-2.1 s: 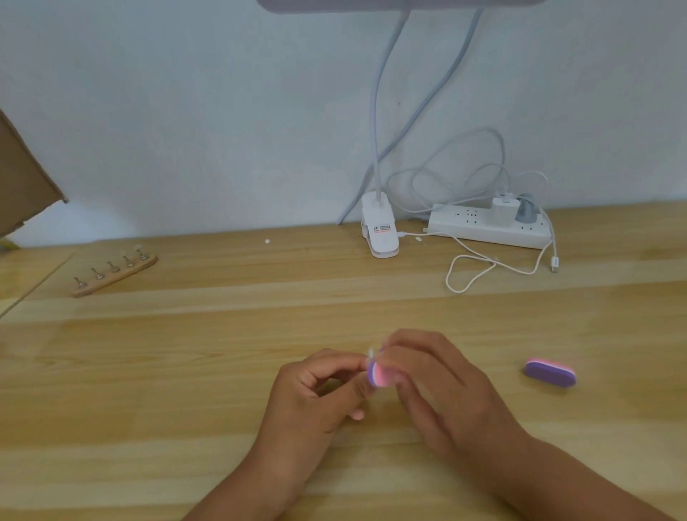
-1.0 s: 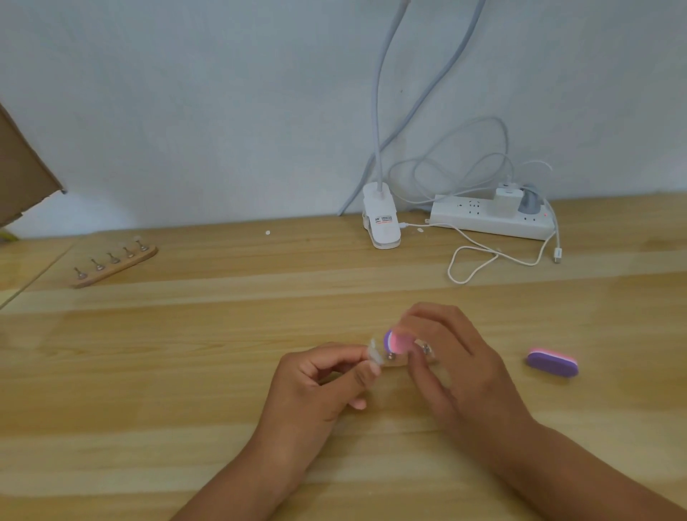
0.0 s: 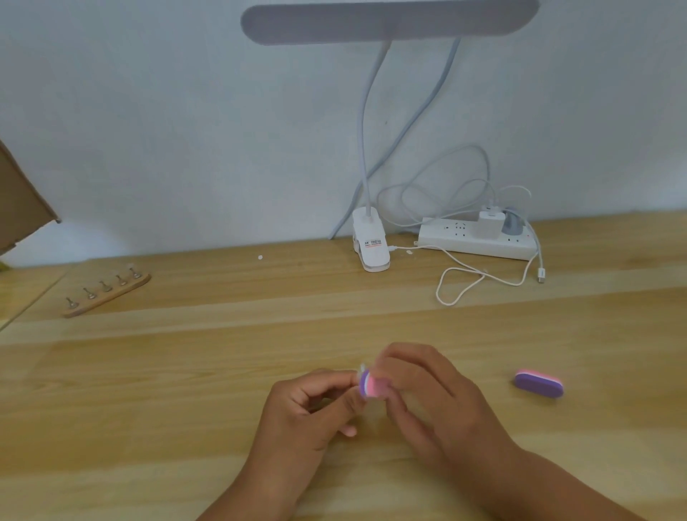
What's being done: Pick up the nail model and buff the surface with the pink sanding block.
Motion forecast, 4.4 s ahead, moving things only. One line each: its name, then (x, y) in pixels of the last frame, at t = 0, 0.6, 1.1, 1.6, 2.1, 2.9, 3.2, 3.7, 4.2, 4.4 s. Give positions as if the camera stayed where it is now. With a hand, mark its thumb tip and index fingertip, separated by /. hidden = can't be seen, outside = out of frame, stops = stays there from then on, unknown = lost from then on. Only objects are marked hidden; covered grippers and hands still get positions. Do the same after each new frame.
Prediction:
pink and purple sanding block: (375, 385) (379, 379) (375, 390) (376, 386) (379, 387) (377, 376) (379, 366) (365, 390) (355, 410) (374, 373)
left hand: (381, 401)/(376, 382) (371, 397)/(378, 383) (381, 394)/(376, 381) (370, 396)/(377, 382) (384, 403)/(379, 385) (375, 399)/(380, 384) (371, 399)/(376, 385) (373, 405)/(380, 387) (386, 416)/(378, 394) (377, 403)/(378, 388)
right hand: (390, 382)/(372, 367) (394, 377)/(378, 364) (394, 382)/(376, 374) (393, 384)/(376, 372) (398, 381)/(375, 370) (395, 375)/(375, 360) (400, 369)/(374, 350) (393, 380)/(364, 368) (390, 393)/(356, 386) (400, 372)/(371, 357)

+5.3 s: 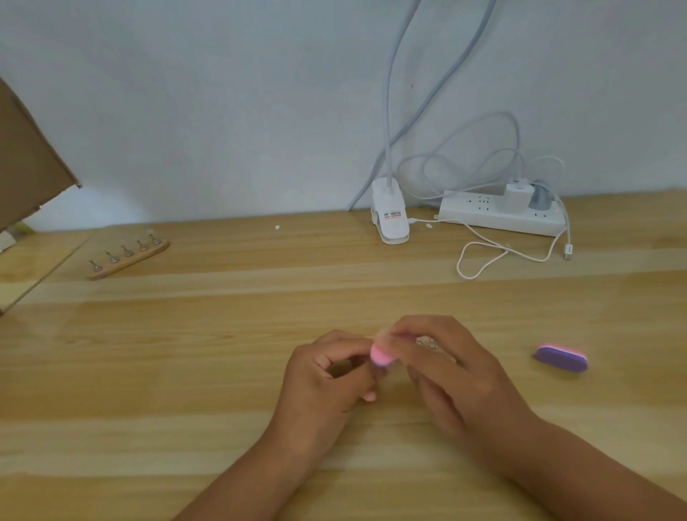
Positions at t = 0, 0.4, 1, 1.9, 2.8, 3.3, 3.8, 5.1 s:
pink and purple sanding block: (384, 352) (404, 330) (384, 363) (395, 348) (408, 333) (412, 325) (395, 338) (431, 303)
clear nail tip on metal peg: (384, 348) (382, 345) hidden hidden (383, 343) (383, 345) (387, 354) (365, 348)
left hand: (399, 369)/(399, 350) (388, 359)/(392, 347) (388, 362)/(397, 347) (395, 356)/(404, 346) (381, 350)/(397, 353) (382, 350)/(399, 354) (395, 362)/(397, 352) (396, 352)/(394, 326)
right hand: (419, 348)/(385, 336) (424, 334)/(403, 311) (417, 351)/(384, 335) (417, 346)/(397, 325) (425, 334)/(405, 315) (430, 331)/(410, 310) (419, 340)/(396, 319) (442, 317)/(428, 285)

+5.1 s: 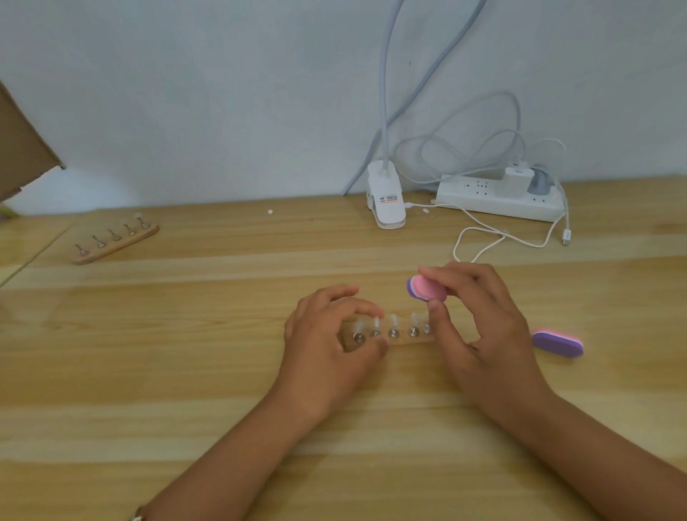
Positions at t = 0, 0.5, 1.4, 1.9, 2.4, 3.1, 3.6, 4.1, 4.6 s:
pink and purple sanding block: (426, 288) (425, 288) (381, 336) (379, 341) (382, 336) (402, 308) (404, 307) (408, 306) (403, 318)
left hand: (390, 337)/(388, 311) (373, 314)/(375, 313) (375, 328)/(386, 327) (378, 326)/(393, 329) (379, 331)/(390, 336) (368, 327)/(380, 332) (377, 325)/(394, 324) (377, 325)/(394, 329) (379, 330)/(394, 336)
right hand: (438, 302)/(424, 269) (432, 303)/(417, 272) (410, 331)/(385, 311) (410, 333)/(385, 315) (414, 327)/(390, 308) (418, 316)/(404, 293) (420, 313)/(406, 289) (422, 312)/(408, 292) (421, 319)/(407, 301)

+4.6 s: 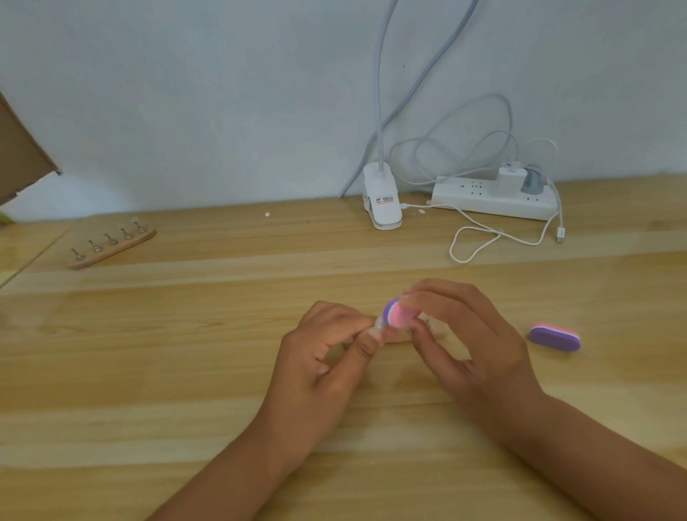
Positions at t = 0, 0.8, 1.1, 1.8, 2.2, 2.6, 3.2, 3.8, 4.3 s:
pink and purple sanding block: (401, 314) (392, 329) (409, 303) (388, 327) (391, 333) (409, 305) (413, 302) (411, 307) (398, 315)
left hand: (378, 326)/(392, 332) (382, 325)/(397, 331) (382, 327)/(389, 327) (385, 329)/(399, 325) (382, 327)/(396, 331) (383, 326)/(398, 349) (374, 331)/(391, 349) (381, 338)/(401, 347) (384, 335)/(395, 327)
right hand: (419, 314)/(405, 297) (415, 321)/(395, 305) (426, 311)/(410, 287) (412, 324)/(392, 306) (411, 323)/(395, 305) (427, 310)/(413, 287) (432, 307)/(418, 282) (429, 307)/(414, 289) (414, 320)/(397, 296)

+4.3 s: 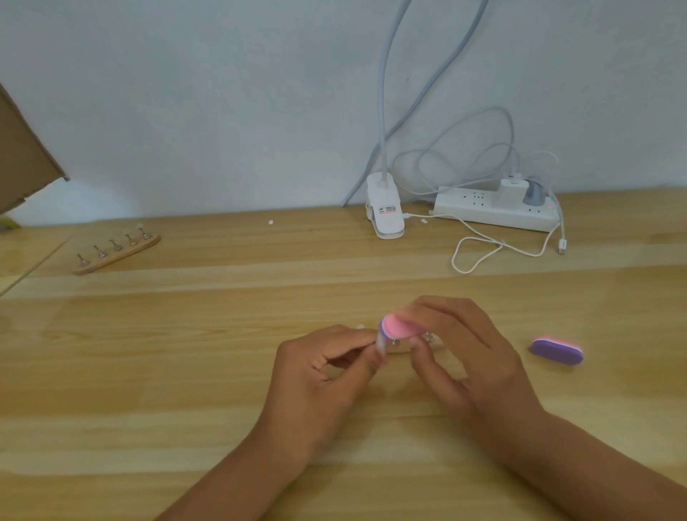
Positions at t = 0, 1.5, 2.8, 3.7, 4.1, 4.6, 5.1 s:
pink and purple sanding block: (400, 325) (391, 339) (407, 327) (419, 299) (417, 301) stops
clear nail tip on metal peg: (381, 343) hidden (376, 346) (380, 331) (380, 335) (375, 341) (361, 350)
left hand: (386, 346)/(398, 338) (385, 340)/(395, 340) (377, 345)/(397, 365) (380, 332)/(385, 329) (378, 337)/(382, 337) (386, 352)/(380, 341) (400, 350)/(400, 335)
right hand: (417, 331)/(399, 306) (416, 331)/(399, 308) (425, 326)/(407, 307) (430, 310)/(419, 289) (428, 312)/(417, 289) (427, 314)/(416, 290) (424, 318)/(412, 290)

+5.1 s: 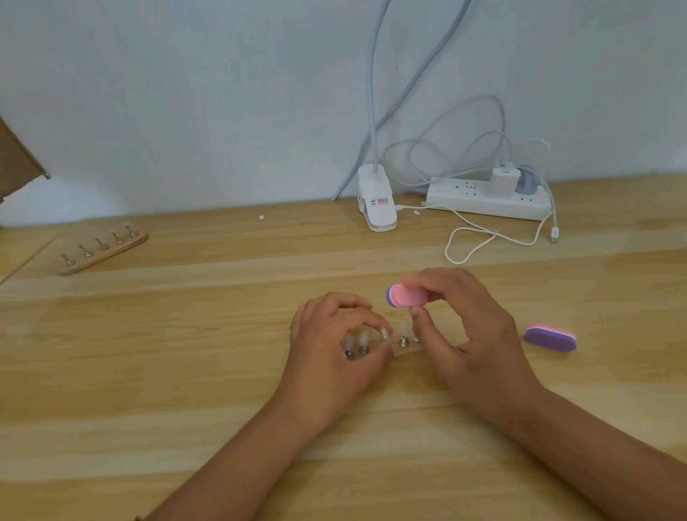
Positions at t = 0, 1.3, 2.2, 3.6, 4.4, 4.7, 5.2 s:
pink and purple sanding block: (407, 295) (381, 332) (394, 318) (395, 315) (397, 316) (387, 332) (408, 300)
clear nail tip on metal peg: (384, 335) hidden (373, 326) (377, 325) stops
left hand: (395, 343)/(394, 328) (379, 321)/(393, 324) (378, 321)/(391, 324) (375, 324)/(384, 337) (372, 324)/(387, 320) (374, 326)/(385, 321) (370, 323)/(380, 323)
right hand: (418, 310)/(405, 282) (410, 321)/(391, 302) (413, 321)/(393, 300) (412, 316)/(397, 298) (413, 320)/(398, 299) (407, 325)/(391, 303) (420, 311)/(408, 288)

